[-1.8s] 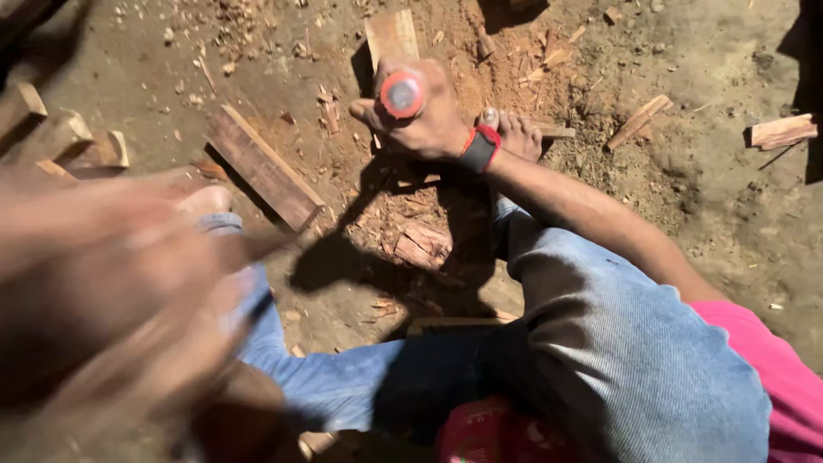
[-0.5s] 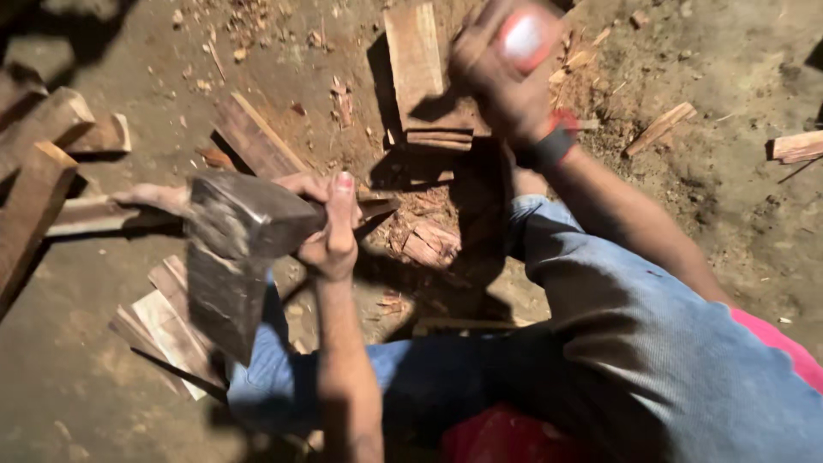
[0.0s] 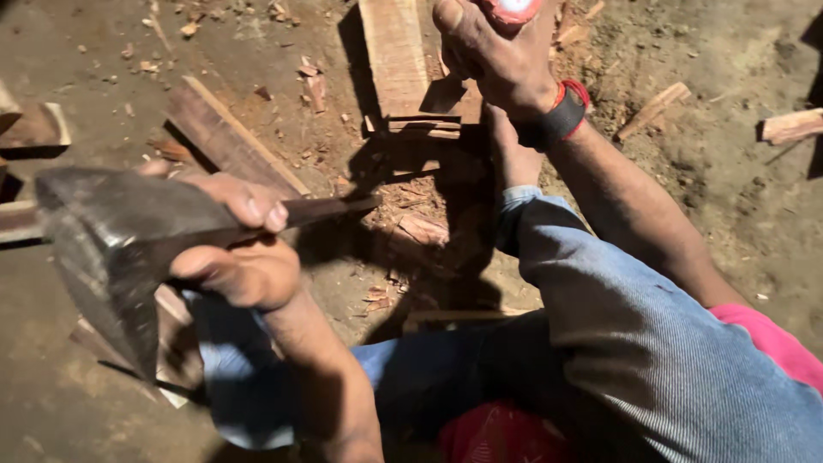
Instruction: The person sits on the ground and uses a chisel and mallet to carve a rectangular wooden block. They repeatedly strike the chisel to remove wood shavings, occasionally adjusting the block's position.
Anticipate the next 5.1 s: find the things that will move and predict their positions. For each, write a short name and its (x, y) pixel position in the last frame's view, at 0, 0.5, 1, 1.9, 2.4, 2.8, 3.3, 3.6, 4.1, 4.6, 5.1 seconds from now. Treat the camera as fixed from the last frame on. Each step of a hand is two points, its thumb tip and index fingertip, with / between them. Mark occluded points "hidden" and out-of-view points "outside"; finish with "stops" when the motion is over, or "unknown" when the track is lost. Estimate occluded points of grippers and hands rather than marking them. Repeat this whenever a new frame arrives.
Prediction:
steel adze with wooden handle: (129, 244) (154, 281) (160, 277) (381, 225) (353, 191) (378, 205) (397, 215) (244, 223) (220, 315) (206, 324) (283, 364)
chisel with orange handle: (495, 32) (501, 63) (485, 74) (466, 112) (458, 129) (438, 155) (412, 193) (394, 217) (518, 99) (504, 104) (460, 137)
left hand: (181, 270)/(139, 154) (200, 322)/(169, 211) (203, 312)/(175, 207) (489, 241)/(439, 164) (468, 233)/(420, 183) (465, 224)/(417, 185) (473, 219)/(424, 190) (377, 208)/(367, 198) (293, 336)/(260, 245) (294, 362)/(240, 284) (361, 311)/(299, 243)
right hand: (447, 12)/(467, 51) (462, 50)/(461, 67) (448, 52)/(440, 67) (429, 157)/(422, 107) (424, 158)/(423, 100) (427, 166)/(441, 142) (427, 177)/(427, 115) (380, 232)/(377, 216) (494, 87)/(501, 94) (479, 99)/(489, 106) (426, 142)/(439, 144)

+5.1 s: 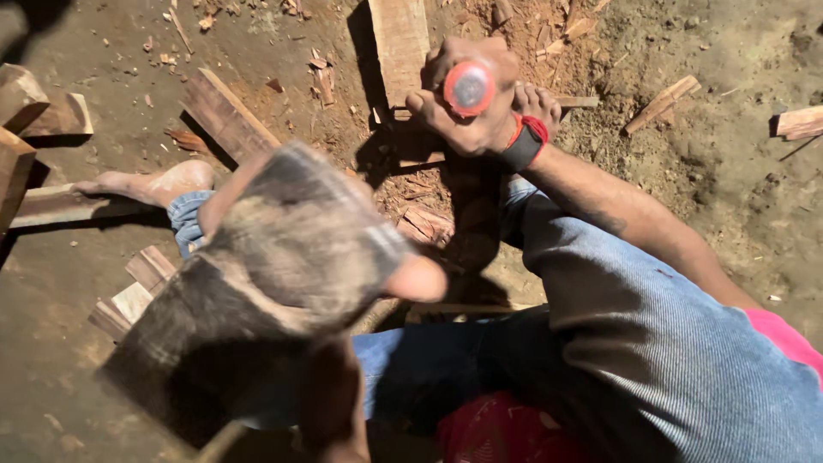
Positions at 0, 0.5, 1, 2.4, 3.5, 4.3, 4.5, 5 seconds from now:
steel adze with wooden handle: (257, 283) (255, 186) (257, 199) (263, 273) (296, 132) (169, 156) (228, 224) (260, 257)
chisel with orange handle: (467, 90) (515, 77) (574, 60) (423, 33) (421, 99) (404, 189) (488, 67) (476, 75)
left hand: (344, 234)/(282, 160) (452, 185)/(409, 135) (430, 229)/(382, 165) (385, 284)/(350, 218) (397, 152)/(372, 137) (325, 164)/(311, 126) (286, 210)/(286, 157) (396, 191)/(363, 167)
right hand: (431, 93)/(445, 98) (426, 149)/(423, 108) (525, 52)/(528, 66) (367, 47)/(390, 42) (388, 144)/(368, 71) (392, 259)/(401, 235) (428, 78)/(447, 79) (425, 80)/(451, 84)

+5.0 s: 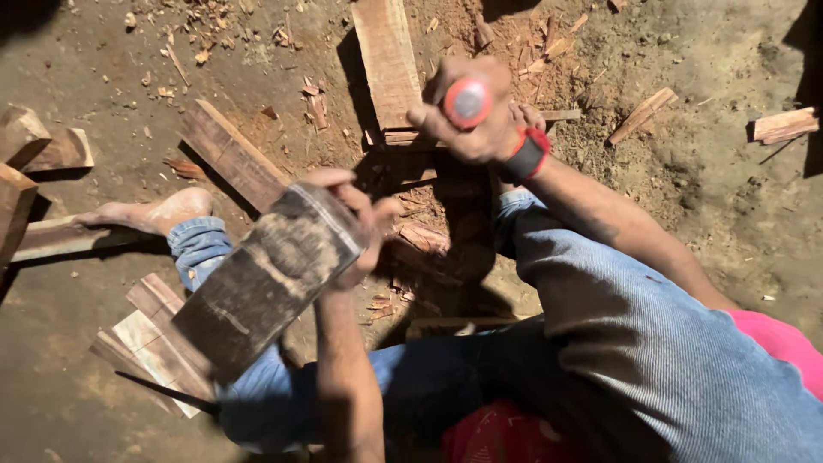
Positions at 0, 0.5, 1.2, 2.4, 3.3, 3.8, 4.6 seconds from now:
steel adze with wooden handle: (270, 277) (223, 258) (330, 127) (173, 255) (141, 204) (92, 303) (360, 102)
chisel with orange handle: (465, 103) (445, 132) (444, 117) (476, 86) (415, 206) (450, 97) hidden
left hand: (396, 210)/(364, 189) (344, 233)/(329, 199) (380, 197)/(365, 188) (342, 209)/(294, 191) (325, 204)/(289, 186) (319, 260)/(280, 235) (381, 178)/(356, 171)
right hand: (419, 109)/(443, 112) (415, 146)/(425, 126) (414, 134)/(429, 92) (428, 90)/(448, 97) (404, 266)/(408, 243) (406, 115)/(440, 112) (409, 121)/(424, 99)

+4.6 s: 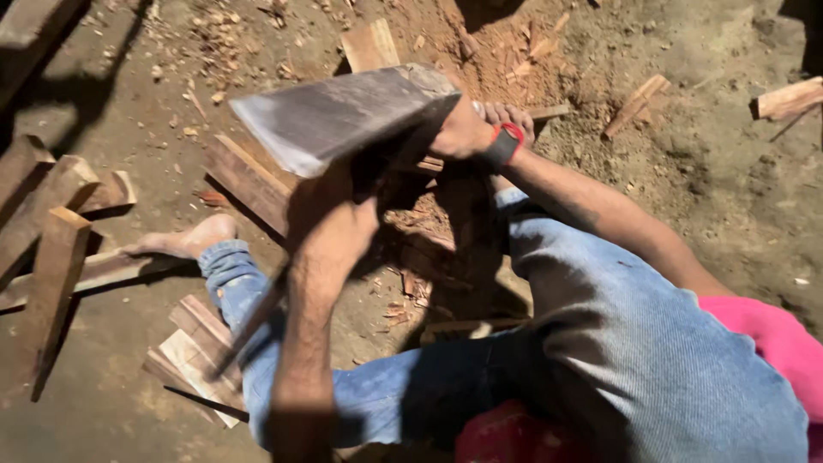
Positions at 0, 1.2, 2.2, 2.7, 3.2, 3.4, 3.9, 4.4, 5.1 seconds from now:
steel adze with wooden handle: (347, 122) (316, 161) (130, 288) (311, 148) (339, 143) (248, 197) (273, 290) (264, 304) (204, 342)
chisel with orange handle: hidden hidden (421, 100) (412, 121) (433, 110) (477, 47) (485, 63) (377, 33) (384, 73)
narrow notched wooden block: (489, 123) (489, 123) (489, 123) (489, 123) (489, 123) (489, 123) (470, 128) (462, 127) (462, 127)
left hand: (373, 190)/(351, 185) (366, 212)/(349, 203) (305, 241)/(251, 235) (367, 185)/(355, 180) (388, 187)/(377, 187) (355, 180)/(333, 171) (339, 199)/(343, 224) (296, 256)/(304, 229) (275, 271)/(252, 261)
right hand: (401, 133)/(414, 111) (367, 142)/(368, 113) (375, 118)/(408, 114) (392, 146)/(394, 115) (395, 122)/(410, 119) (461, 31)/(463, 54) (438, 120)/(456, 118) (368, 87)/(359, 46) (337, 103)/(366, 81)

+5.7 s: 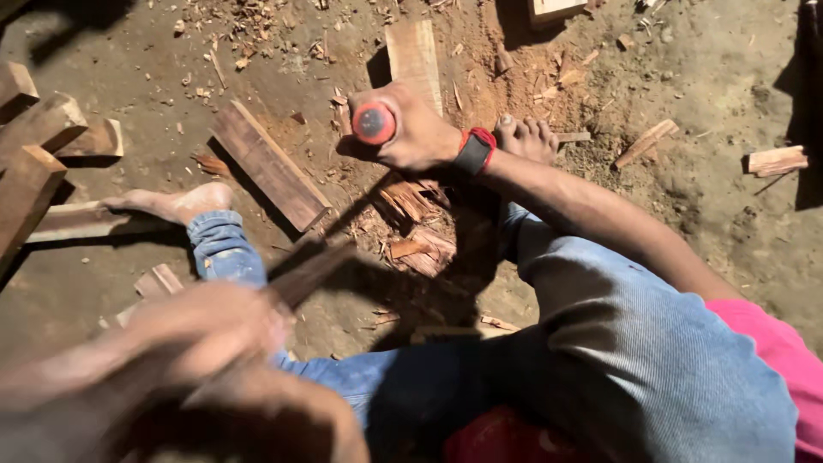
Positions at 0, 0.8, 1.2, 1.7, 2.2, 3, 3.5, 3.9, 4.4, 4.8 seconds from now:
steel adze with wooden handle: (90, 412) (272, 171) (85, 183) (229, 232) (249, 290) (229, 265) (93, 346) (326, 171) (341, 170) (247, 242)
chisel with orange handle: (374, 125) (392, 127) (387, 136) (449, 79) (396, 71) (454, 57) (383, 115) (419, 126) (421, 147) (451, 83)
left hand: (223, 318)/(198, 311) (333, 212)/(320, 205) (294, 206)/(279, 210) (346, 187)/(335, 186) (339, 211)/(326, 233) (333, 194)/(321, 213) (286, 260)/(268, 255) (358, 225)/(347, 212) (370, 212)/(362, 216) (368, 191)/(354, 210)
right hand: (354, 150)/(370, 133) (380, 153)/(380, 139) (379, 168)/(377, 129) (400, 95)/(417, 91) (346, 98)/(382, 79) (397, 74)/(431, 67) (357, 137)/(378, 114) (400, 159)/(377, 108) (397, 160)/(401, 134) (405, 92)/(441, 87)

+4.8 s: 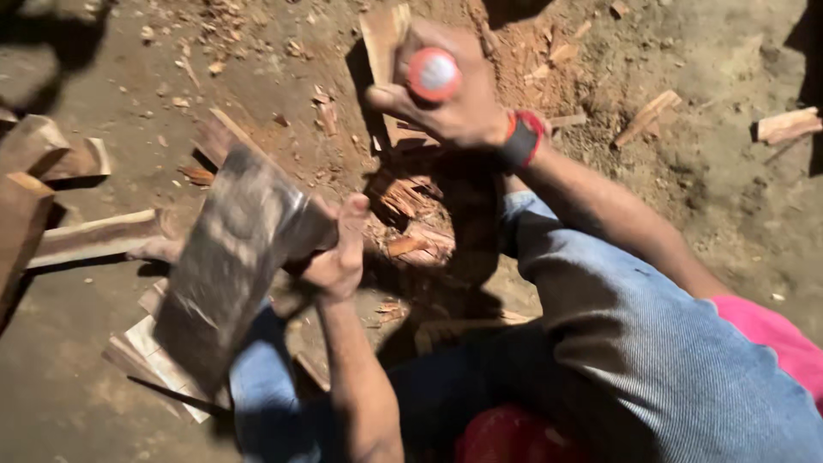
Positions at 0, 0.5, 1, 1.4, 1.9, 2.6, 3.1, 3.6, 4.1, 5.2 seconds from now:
steel adze with wooden handle: (238, 264) (273, 309) (209, 324) (237, 243) (260, 315) (278, 356) (279, 361) (334, 214) (380, 189) (231, 345)
chisel with orange handle: (433, 77) (403, 95) (407, 134) (406, 146) (443, 114) (447, 104) (456, 91) (462, 122) (467, 147) (432, 83)
left hand: (358, 198)/(345, 218) (361, 222)/(341, 236) (143, 349)/(125, 345) (358, 251)/(346, 243) (357, 238)/(334, 232) (364, 266)/(338, 266) (363, 270)/(334, 265) (359, 216)/(340, 193) (400, 213)/(387, 195) (307, 258)/(279, 269)
right hand: (385, 92)/(423, 82) (357, 124)/(396, 100) (390, 157)/(397, 121) (405, 171)/(381, 116) (414, 126)/(440, 120) (397, 120)/(437, 115) (407, 118)/(442, 107) (424, 155)/(421, 120) (433, 159)/(429, 126) (376, 104)/(411, 96)

